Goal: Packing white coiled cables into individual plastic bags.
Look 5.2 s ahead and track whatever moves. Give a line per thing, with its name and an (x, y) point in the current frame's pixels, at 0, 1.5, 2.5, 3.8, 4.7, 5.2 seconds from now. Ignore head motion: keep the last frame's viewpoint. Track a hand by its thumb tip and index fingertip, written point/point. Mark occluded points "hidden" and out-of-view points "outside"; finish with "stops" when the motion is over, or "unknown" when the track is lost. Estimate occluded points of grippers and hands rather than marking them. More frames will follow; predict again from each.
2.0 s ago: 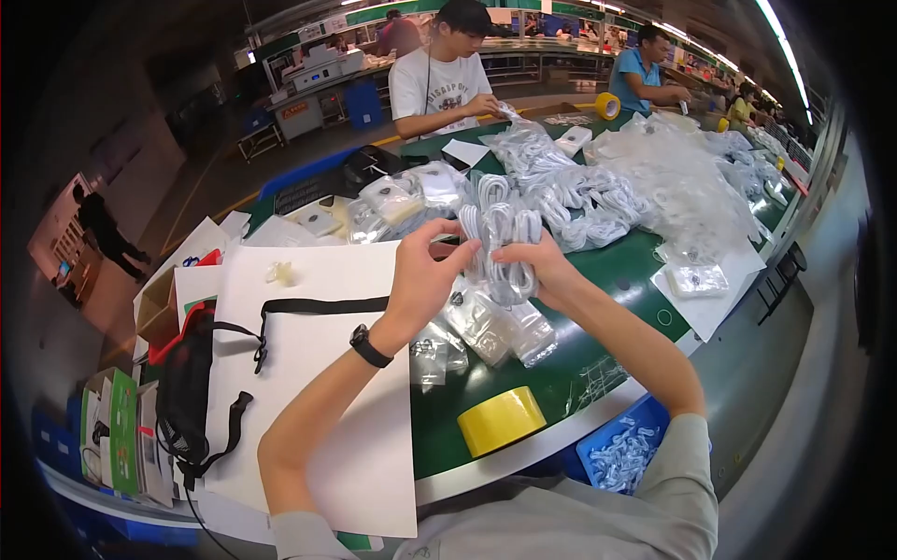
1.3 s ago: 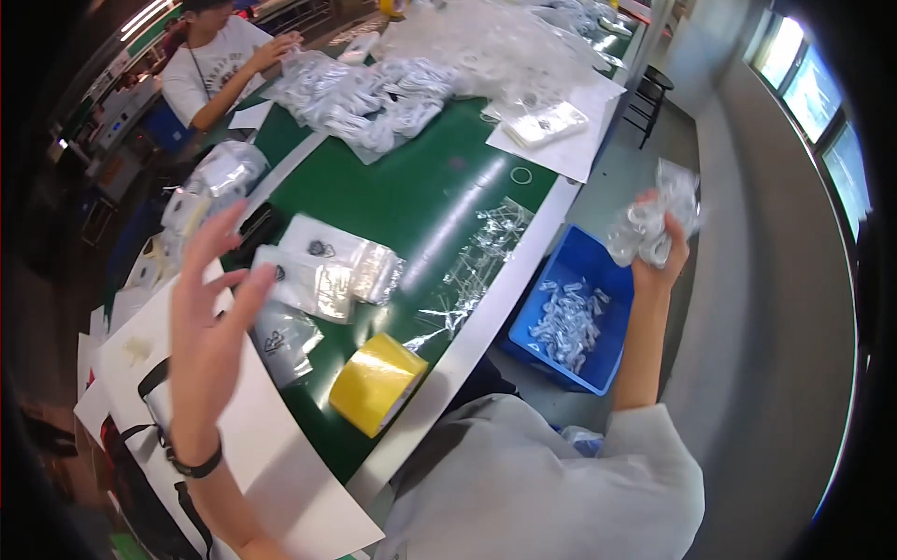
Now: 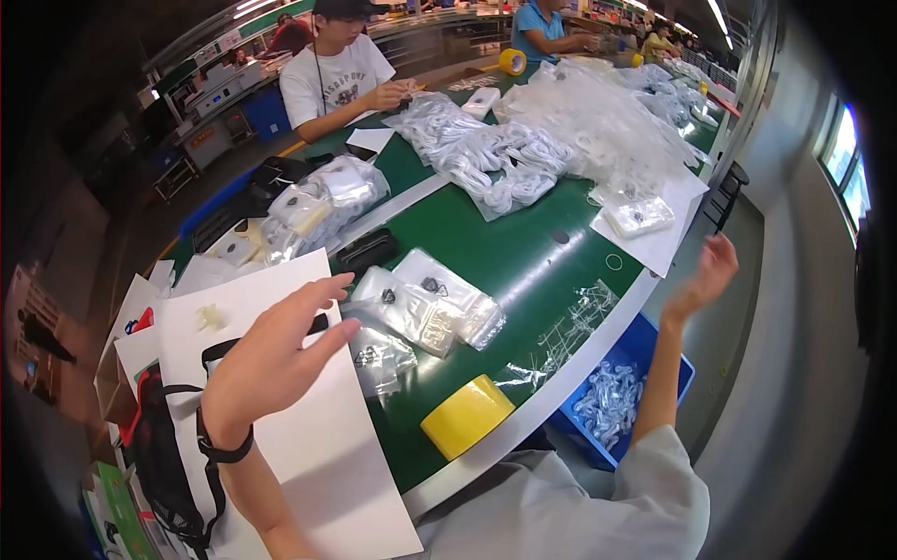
handful of white coiled cables: hidden hidden hidden (492, 154) (463, 257) (415, 290)
right hand: (708, 247)/(719, 235) (474, 187)/(480, 142) (461, 172)/(473, 137) (504, 161)/(487, 142) (484, 249)/(465, 201) (497, 193)/(474, 146)

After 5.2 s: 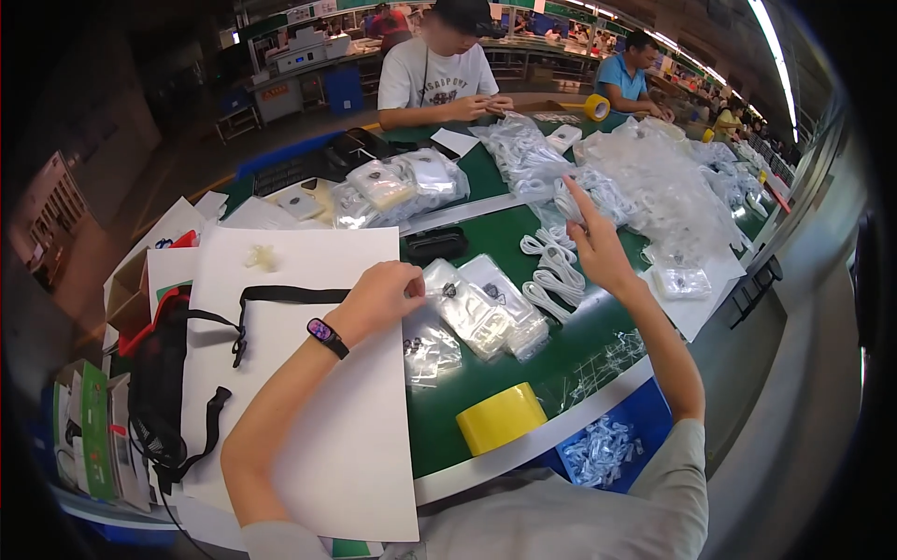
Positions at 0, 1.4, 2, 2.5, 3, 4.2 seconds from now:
white coiled cable: hidden (458, 249) (503, 209) (503, 224) (505, 210) (476, 237)
clear plastic bag: (429, 343) (431, 303) (446, 232) (436, 252) (457, 258) (449, 267)
left hand: (420, 303)/(417, 291) (418, 266)/(420, 282) (427, 255)/(416, 234) (444, 259)/(453, 257) (459, 274)/(468, 259) (461, 285)/(457, 268)
right hand: (575, 225)/(568, 177) (443, 267)/(457, 260) (474, 223)/(485, 227) (491, 222)/(482, 219) (502, 195)/(505, 183) (469, 218)/(479, 218)

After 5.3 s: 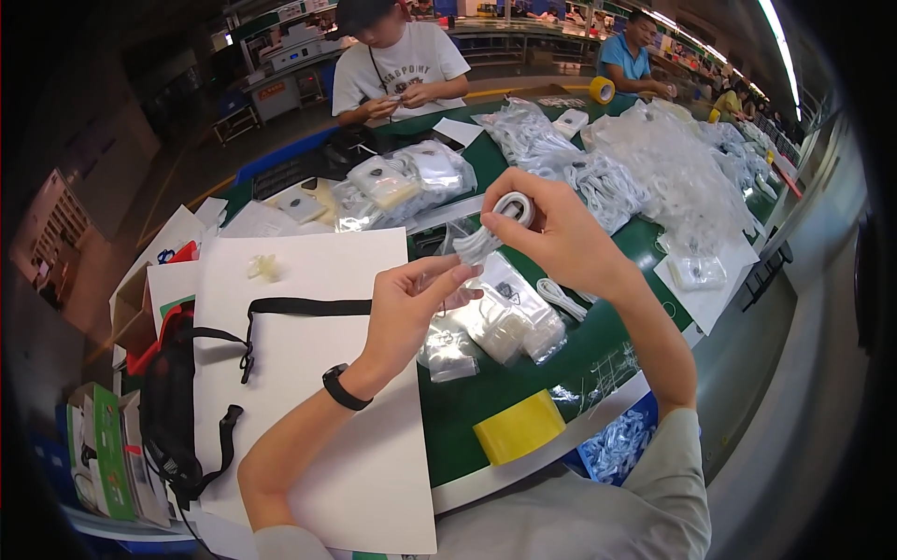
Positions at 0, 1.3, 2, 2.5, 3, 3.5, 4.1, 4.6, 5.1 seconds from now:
white coiled cable: (492, 231) (481, 250) (464, 261) (462, 271) (478, 272) (550, 283) hidden hidden (641, 265)
clear plastic bag: (460, 269) (472, 270) (461, 264) (459, 271) (479, 272) (548, 280) hidden hidden (638, 261)
white coiled cable: hidden hidden hidden hidden hidden hidden hidden (584, 225) (519, 274)
clear plastic bag: hidden hidden hidden hidden hidden hidden hidden (458, 307) (475, 317)
left hand: (464, 270)/(472, 266) (473, 274)/(489, 258) (455, 265)/(478, 266) (456, 263)/(483, 259) (487, 294)/(498, 270) (499, 326)/(500, 270) (459, 320)/(441, 281) (442, 294)/(449, 291) (461, 289)/(463, 267)
right hand: (487, 220)/(494, 216) (480, 232)/(474, 206) (466, 245)/(466, 214) (480, 244)/(470, 240) (492, 238)/(492, 236) (556, 292)/(545, 276) (573, 260)/(587, 253) (583, 223)/(586, 217) (503, 288)/(507, 268)

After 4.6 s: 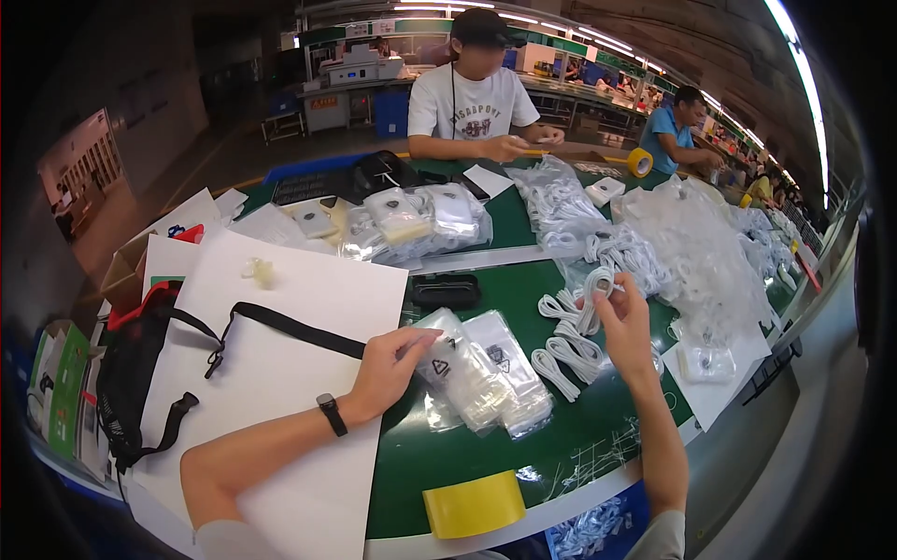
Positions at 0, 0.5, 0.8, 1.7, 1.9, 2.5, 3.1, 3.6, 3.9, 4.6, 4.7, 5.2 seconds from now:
white coiled cable: (594, 298) (511, 339) (494, 354) (502, 360) (502, 356) (539, 343) (552, 343) (568, 320) (576, 338) (557, 345) (554, 342) (536, 352)
clear plastic bag: (442, 361) (454, 376) (478, 400) (456, 424) (456, 421) (460, 402) (474, 374) (482, 353) (478, 385) (489, 400) (488, 398) (484, 389)
left hand: (427, 344)/(436, 342) (447, 343)/(454, 320) (475, 344)/(479, 319) (464, 366)/(459, 369) (468, 366)/(464, 364) (461, 344)/(456, 348) (485, 331)/(496, 337) (489, 337)/(486, 337) (500, 358)/(496, 347) (506, 381)/(508, 346) (505, 373)/(511, 341) (499, 358)/(511, 352)
right hand: (593, 295)/(598, 290) (490, 352)/(499, 331) (467, 367)/(482, 356) (481, 364)/(500, 355) (484, 358)/(500, 353) (529, 346)/(528, 328) (519, 334)/(514, 334) (555, 313)/(556, 316) (570, 330)/(579, 329) (543, 335)/(565, 316) (542, 334)/(564, 314) (525, 353)/(538, 324)

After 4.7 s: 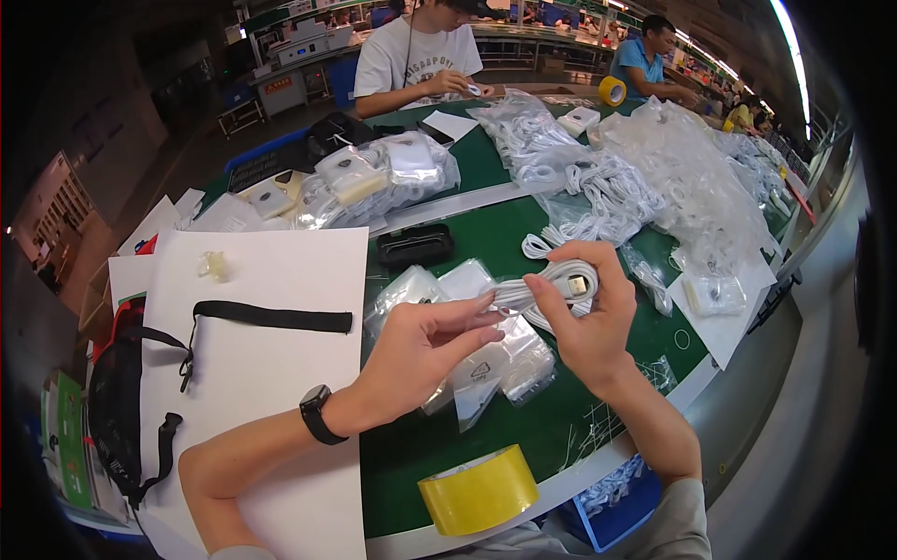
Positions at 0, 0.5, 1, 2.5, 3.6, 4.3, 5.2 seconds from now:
white coiled cable: (547, 290) (526, 305) (503, 321) (640, 291) stops
clear plastic bag: (479, 364) (472, 356) (476, 354) (637, 288) stops
white coiled cable: hidden hidden hidden (545, 318) (552, 309) (569, 246) (507, 333)
clear plastic bag: hidden hidden hidden hidden (403, 385) (368, 260) (390, 264)
clear plastic bag: hidden hidden hidden hidden hidden (398, 375) (462, 379)
left hand: (492, 334)/(496, 295) (483, 317)/(498, 308) (478, 308)/(500, 312) (445, 362)/(453, 307) (411, 394)/(391, 382) (372, 228)/(381, 252) (417, 257)/(404, 237)
right hand: (530, 282)/(553, 255) (513, 307)/(524, 271) (477, 347)/(487, 288) (555, 342)/(562, 323) (575, 320)/(576, 310) (574, 247)/(575, 237) (466, 353)/(477, 334)

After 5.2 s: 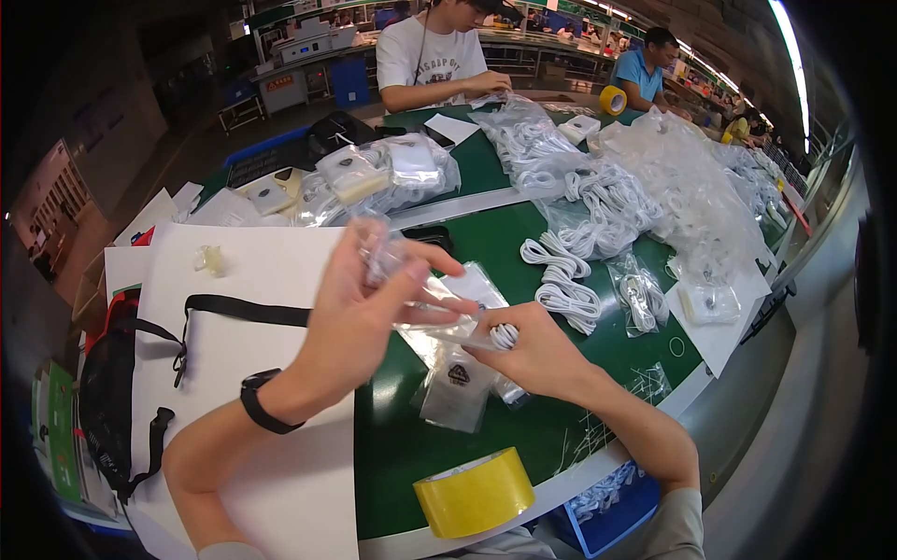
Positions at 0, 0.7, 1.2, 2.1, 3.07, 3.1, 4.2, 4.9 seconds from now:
white coiled cable: (503, 336) (567, 305) (540, 348) (560, 295) (541, 293) (541, 294) (477, 346) (482, 335)
clear plastic bag: (390, 263) (383, 294) (450, 413) (426, 383) (421, 378) (421, 378) (463, 364) (479, 342)
clear plastic bag: (457, 381) (453, 403) stops
left hand: (417, 256)/(404, 236) (420, 258)/(413, 240) (482, 425)/(473, 419) (470, 338)/(479, 348) (474, 348)/(449, 357) (473, 348)/(451, 357) (472, 341)/(482, 330) (460, 330)/(480, 304)
right hand: (461, 355)/(472, 336) (511, 305)/(507, 307) (493, 364)/(493, 357) (600, 245)/(571, 259) (565, 248)/(550, 264) (565, 248)/(550, 264) (469, 366)/(464, 290) (501, 340)/(498, 307)

